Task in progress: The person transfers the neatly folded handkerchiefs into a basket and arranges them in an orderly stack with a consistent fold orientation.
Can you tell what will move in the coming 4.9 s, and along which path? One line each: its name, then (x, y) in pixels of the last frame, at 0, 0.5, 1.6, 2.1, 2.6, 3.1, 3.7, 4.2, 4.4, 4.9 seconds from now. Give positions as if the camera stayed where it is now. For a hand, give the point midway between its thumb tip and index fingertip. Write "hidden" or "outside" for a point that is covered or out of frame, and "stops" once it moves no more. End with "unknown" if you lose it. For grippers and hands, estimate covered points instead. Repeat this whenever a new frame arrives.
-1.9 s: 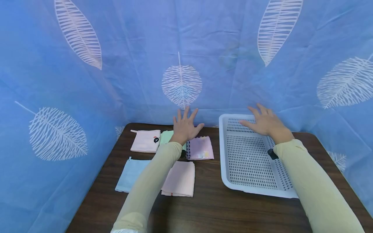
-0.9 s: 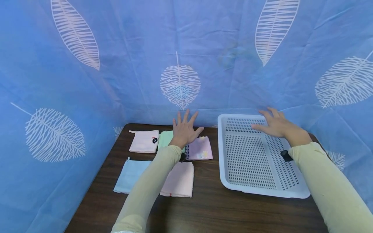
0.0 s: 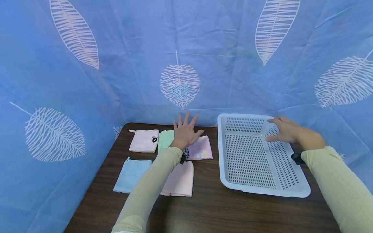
right hand: (271, 129) (276, 137) (287, 144) stops

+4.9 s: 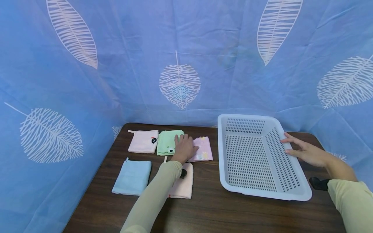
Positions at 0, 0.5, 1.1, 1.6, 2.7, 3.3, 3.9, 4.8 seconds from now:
pink handkerchief with checkered trim: (200, 149) (200, 149) (200, 149) (201, 150) (201, 148) (200, 146) (200, 142) (203, 135)
left hand: (199, 144) (200, 145) (200, 145) (202, 144) (202, 139) (202, 137) (202, 133) (203, 125)

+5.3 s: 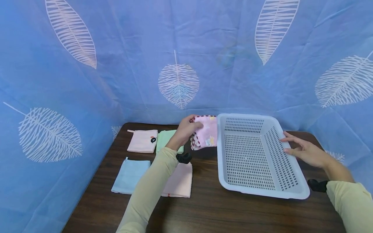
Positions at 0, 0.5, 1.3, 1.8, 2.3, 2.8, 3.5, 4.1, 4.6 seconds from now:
pink handkerchief with checkered trim: (205, 133) (207, 130) (217, 127) (226, 124) (234, 126) (240, 128) (245, 130) (249, 132) (252, 133)
left hand: (207, 122) (210, 120) (219, 116) (226, 115) (234, 116) (240, 116) (244, 119) (247, 120) (252, 124)

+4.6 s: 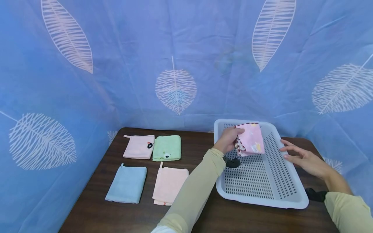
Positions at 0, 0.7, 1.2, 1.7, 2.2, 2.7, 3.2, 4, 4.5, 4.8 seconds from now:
pink handkerchief with checkered trim: (250, 139) (248, 142) (256, 140) (254, 141) (253, 142) (252, 145) (251, 146) (250, 150) stops
left hand: (250, 129) (250, 133) (256, 131) (254, 131) (252, 131) (252, 138) (250, 138) (244, 134) (245, 133) (247, 130)

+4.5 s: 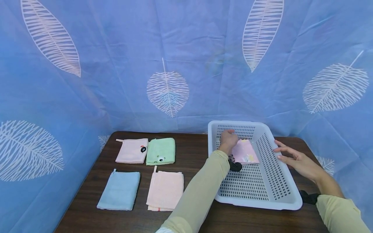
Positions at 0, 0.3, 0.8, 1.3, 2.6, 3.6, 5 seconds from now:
left hand: (239, 135) (241, 131) (244, 128) (248, 124) (241, 122) (227, 123) (202, 134)

